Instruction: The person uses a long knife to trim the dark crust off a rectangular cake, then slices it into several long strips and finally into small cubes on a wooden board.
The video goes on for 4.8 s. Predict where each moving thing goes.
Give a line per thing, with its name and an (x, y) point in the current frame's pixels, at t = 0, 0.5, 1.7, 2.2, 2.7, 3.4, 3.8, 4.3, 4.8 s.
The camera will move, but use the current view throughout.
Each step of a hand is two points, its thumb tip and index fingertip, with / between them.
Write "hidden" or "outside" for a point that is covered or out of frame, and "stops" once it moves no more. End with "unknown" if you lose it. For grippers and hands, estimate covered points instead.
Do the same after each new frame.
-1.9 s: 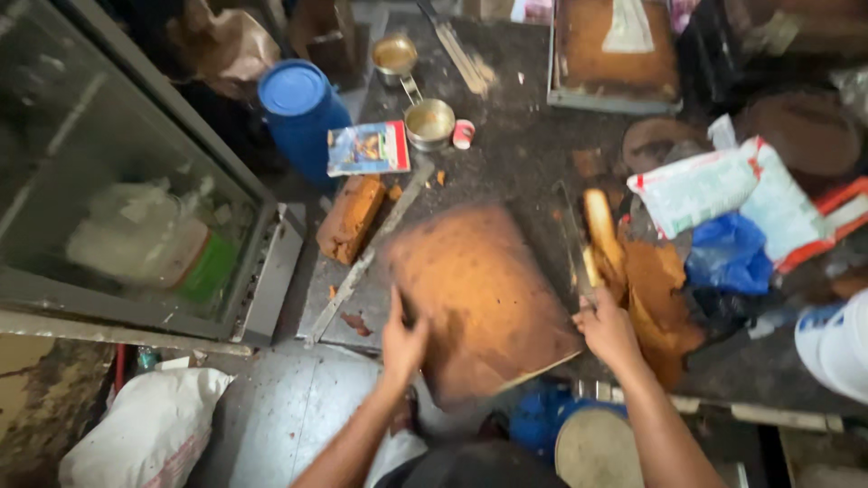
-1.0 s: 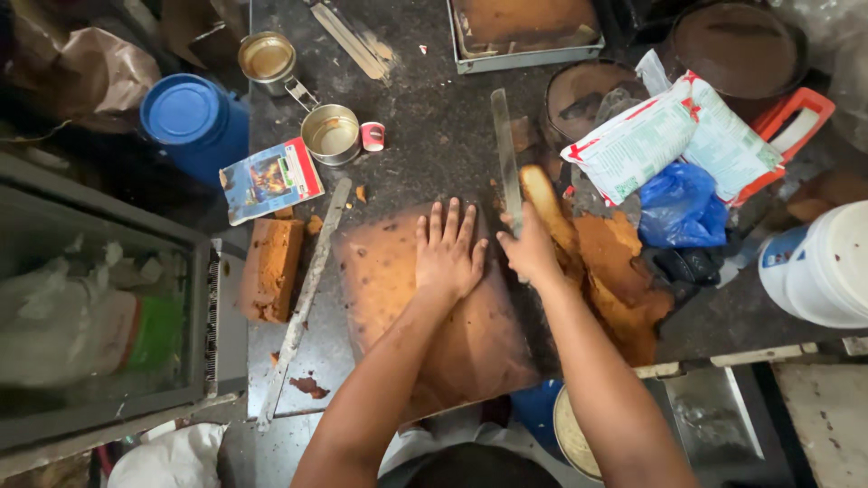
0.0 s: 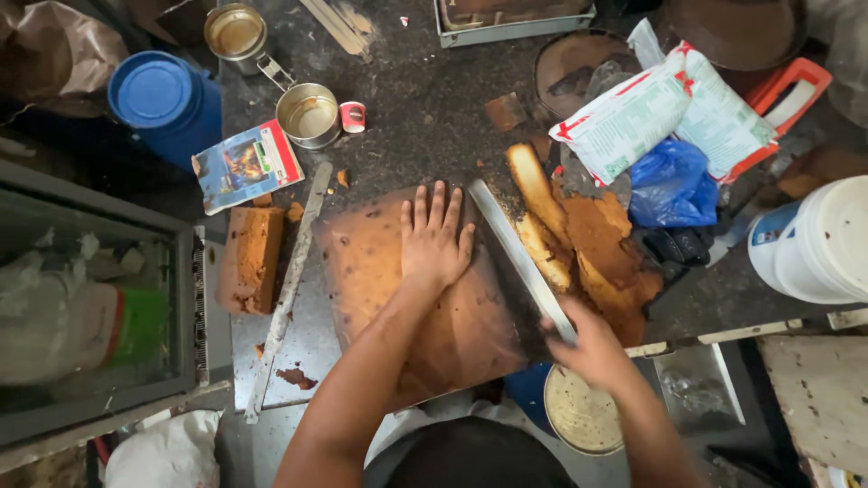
long knife with white handle: (518, 258) (499, 163) (542, 272) (474, 225) (472, 210) (495, 251) (531, 342) (524, 319) (508, 268)
left hand: (470, 227)/(456, 187) (472, 232)/(456, 194) (469, 232)/(454, 192) (469, 237)/(458, 198) (470, 241)/(459, 202) (496, 296)/(486, 252) (506, 312)/(498, 265) (510, 310)/(503, 265) (502, 318)/(482, 270)
right hand: (549, 339)/(547, 313) (486, 220)/(497, 204) (552, 353)/(555, 344) (485, 278)/(493, 260) (483, 259)/(490, 253) (521, 330)/(523, 321) (552, 403)/(556, 387) (545, 398)/(554, 391) (519, 331)/(522, 320)

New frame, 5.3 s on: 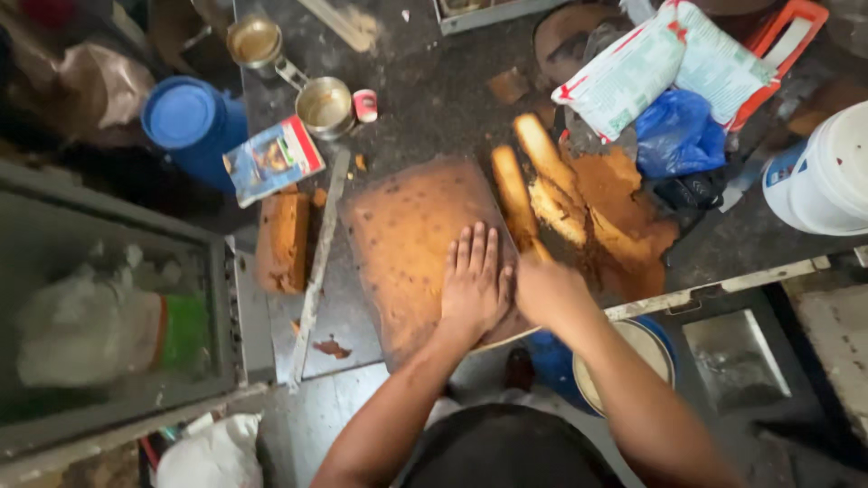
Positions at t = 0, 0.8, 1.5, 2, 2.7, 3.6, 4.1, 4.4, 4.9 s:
rectangular brown cake slab: (435, 260) (435, 260) (435, 260) (435, 260) (435, 260) (435, 260) (435, 260) (435, 260) (464, 255)
long knife with white handle: (502, 217) (529, 277) (535, 279) (499, 179) (502, 216) (507, 239) (524, 272) (538, 311) (577, 276)
long cake crust strip: (519, 210) (519, 210) (519, 210) (519, 210) (519, 210) (519, 210) (519, 210) (519, 210) (565, 199)
left hand: (509, 276)/(493, 235) (524, 292)/(508, 245) (521, 293)/(506, 249) (497, 239)/(480, 195) (499, 239)/(482, 203) (504, 264)/(492, 225) (512, 274)/(499, 232) (515, 277)/(501, 235) (565, 320)/(550, 290)
right hand: (532, 290)/(535, 280) (558, 344)/(562, 329) (557, 327)/(568, 320) (497, 226)/(503, 221) (526, 275)/(520, 246) (526, 290)/(527, 277) (545, 327)/(545, 306) (567, 386)/(558, 345) (603, 343)/(609, 334)

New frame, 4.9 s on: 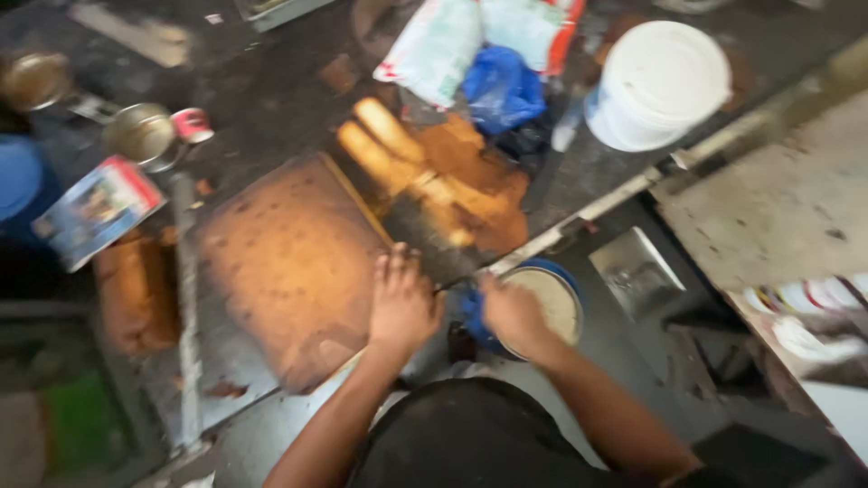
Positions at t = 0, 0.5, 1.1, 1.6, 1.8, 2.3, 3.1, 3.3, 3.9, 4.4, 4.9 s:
rectangular brown cake slab: (306, 268) (285, 311) (276, 301) (277, 292) stops
long knife with white handle: (450, 244) (300, 154) (358, 209) (356, 207) (355, 208) (352, 199) (400, 249) (388, 232) (410, 252) (330, 180) (339, 196)
long cake crust strip: (400, 179) (372, 176) stops
long cake crust strip: hidden hidden hidden hidden hidden hidden hidden hidden hidden (357, 196) (369, 210)
left hand: (441, 290)/(422, 267) (314, 393)/(252, 401) (335, 249)/(303, 218) (347, 209)/(323, 181) (347, 211)/(323, 183) (345, 209)/(323, 180) (361, 220)/(341, 189) (368, 229)/(353, 195) (373, 239)/(353, 206) (359, 243)/(331, 211) (340, 204)/(316, 175)
right hand: (492, 295)/(494, 285) (337, 184)/(343, 179) (386, 246)/(389, 230) (391, 253)/(389, 234) (394, 254)/(392, 236) (391, 248)/(390, 230) (443, 289)/(440, 276) (436, 285)/(434, 270) (450, 310)/(456, 299) (361, 231)/(368, 217) (372, 242)/(365, 203)

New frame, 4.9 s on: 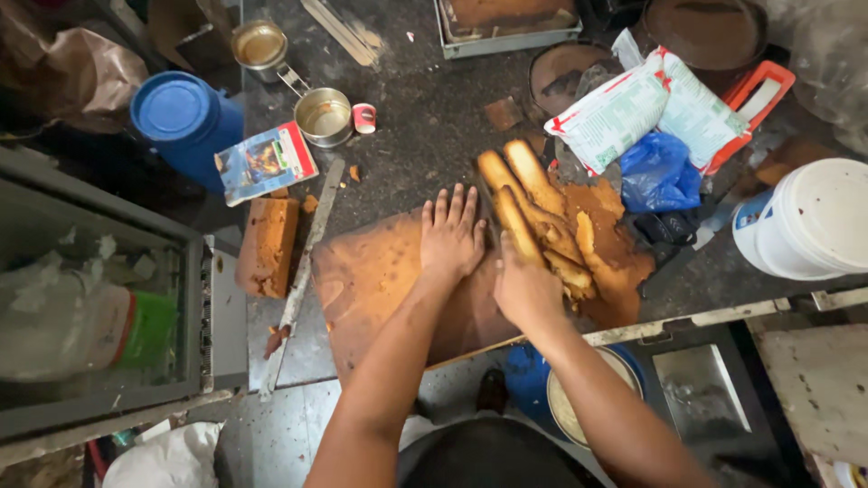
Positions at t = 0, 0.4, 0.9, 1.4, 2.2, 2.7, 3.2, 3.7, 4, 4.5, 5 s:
long knife with white handle: (488, 217) (486, 229) (501, 249) (482, 219) (513, 273) (511, 266) (523, 293) (558, 258) (502, 236) (503, 237) (465, 207)
long cake crust strip: (528, 211) (528, 211) (528, 211) (528, 211) (528, 211) (528, 211) (528, 211) (515, 184) (528, 186) stops
long cake crust strip: (522, 237) (522, 237) (522, 237) (522, 237) (522, 237) (522, 237) (522, 237) (549, 222) (537, 224) stops
left hand: (481, 223)/(468, 189) (478, 228)/(464, 195) (477, 223)/(463, 190) (478, 232)/(466, 198) (502, 271)/(491, 231) (506, 278)/(492, 238) (514, 301)/(499, 258) (369, 290)/(309, 278) (353, 265)/(308, 270) (447, 212)/(423, 176) (461, 220)/(446, 185)
right hand: (502, 270)/(508, 231) (496, 289)/(501, 256) (513, 306)/(514, 278) (487, 267)/(492, 239) (527, 326)/(526, 297) (522, 318)/(522, 290) (538, 351)/(536, 320) (577, 310)/(585, 312) (510, 276)/(512, 275) (515, 292)/(522, 281) (486, 261)/(493, 249)

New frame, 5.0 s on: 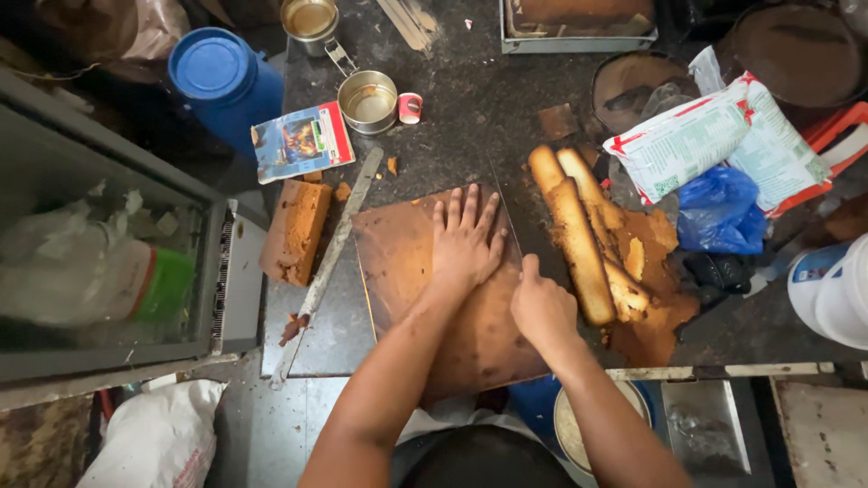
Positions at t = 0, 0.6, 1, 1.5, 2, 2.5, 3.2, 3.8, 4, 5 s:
long knife with white handle: (509, 220) (519, 247) (528, 273) (529, 276) (555, 353) (536, 254) (504, 225) (500, 217) (507, 249) (540, 286)
long cake crust strip: hidden hidden hidden hidden (526, 249) (553, 246) stops
left hand: (502, 233)/(491, 193) (503, 235)/(493, 195) (506, 240)/(495, 201) (517, 277)/(522, 243) (526, 298)/(532, 260) (512, 291)/(503, 248) (494, 228)/(484, 193) (494, 231)/(485, 195) (491, 229)/(483, 194) (524, 291)/(513, 247)
right hand: (522, 279)/(531, 267) (534, 305)/(540, 292) (551, 333)/(554, 322) (556, 343)/(555, 335) (579, 428)/(582, 411) (557, 315)/(564, 291) (515, 289)/(516, 257) (513, 278)/(515, 247) (517, 298)/(520, 265) (551, 357)/(552, 326)

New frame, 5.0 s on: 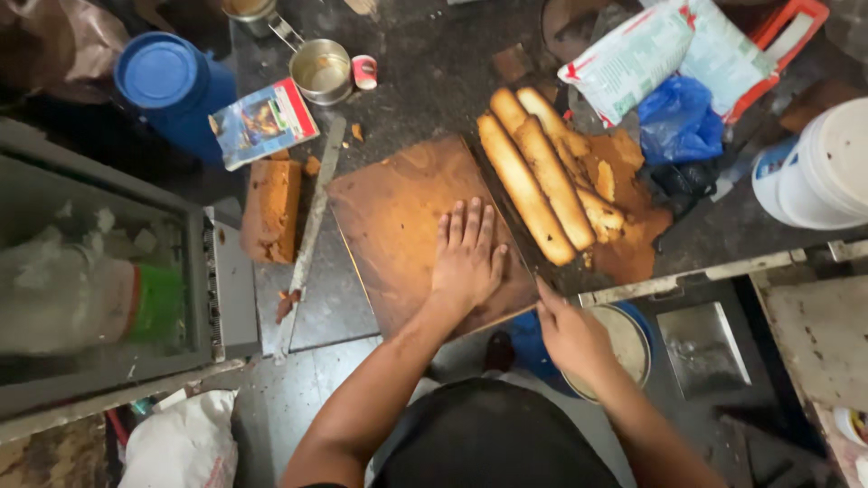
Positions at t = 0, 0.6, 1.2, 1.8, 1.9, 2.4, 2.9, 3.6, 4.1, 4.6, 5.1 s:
rectangular brown cake slab: (431, 241) (431, 241) (451, 261) (422, 265) (420, 269) (431, 257) (445, 259) stops
long knife with white handle: (517, 244) (535, 289) (577, 250) (510, 123) (526, 138) (495, 231) (477, 236) (466, 237) stops
left hand: (502, 251)/(485, 210) (509, 266)/(493, 224) (409, 216)/(371, 181) (353, 298)/(324, 293) (367, 302)/(323, 283) (386, 237)/(346, 206) (370, 245)/(324, 214) (469, 265)/(447, 221) stops
right hand: (538, 310)/(534, 281) (550, 345)/(548, 313) (597, 318)/(601, 319) (521, 195)/(517, 191) (523, 214)/(519, 214) (508, 302)/(508, 300) (500, 299)/(509, 292) (491, 293)/(501, 287) stops

